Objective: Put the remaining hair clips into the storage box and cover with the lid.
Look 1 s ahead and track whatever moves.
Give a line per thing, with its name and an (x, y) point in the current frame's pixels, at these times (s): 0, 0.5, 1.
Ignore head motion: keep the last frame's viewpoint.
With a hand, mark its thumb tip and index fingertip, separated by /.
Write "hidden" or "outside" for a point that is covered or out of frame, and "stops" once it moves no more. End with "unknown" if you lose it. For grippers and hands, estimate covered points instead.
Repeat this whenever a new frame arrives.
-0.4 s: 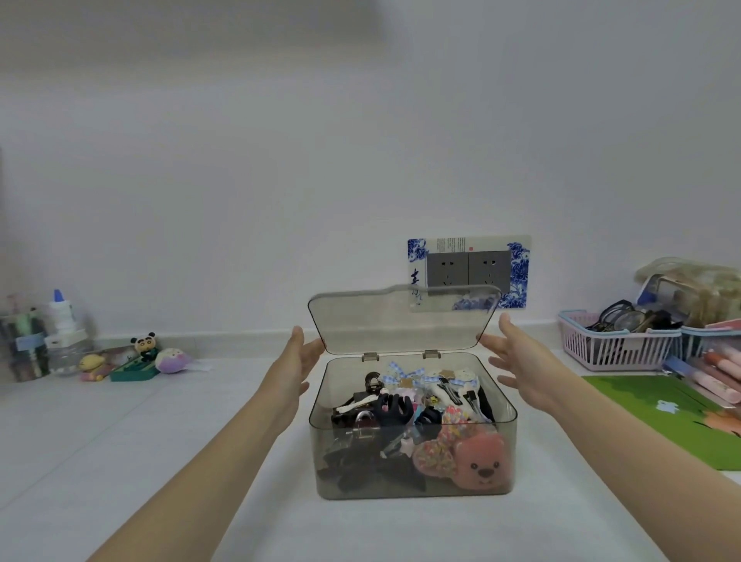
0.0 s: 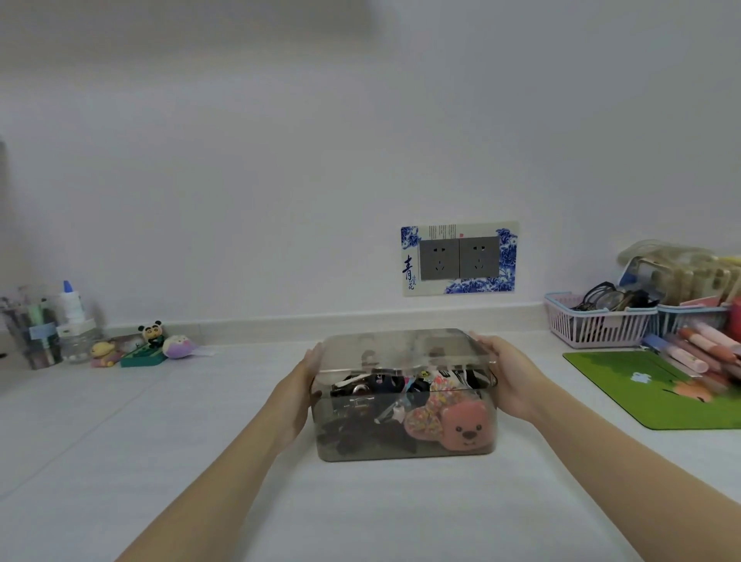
translucent gray storage box with hinged lid: (404, 396) (403, 398) (408, 362)
left hand: (330, 344)/(344, 347) (325, 360)/(345, 353) (344, 334)/(360, 331)
right hand: (472, 336)/(448, 344) (473, 348)/(453, 359) (464, 323)/(453, 333)

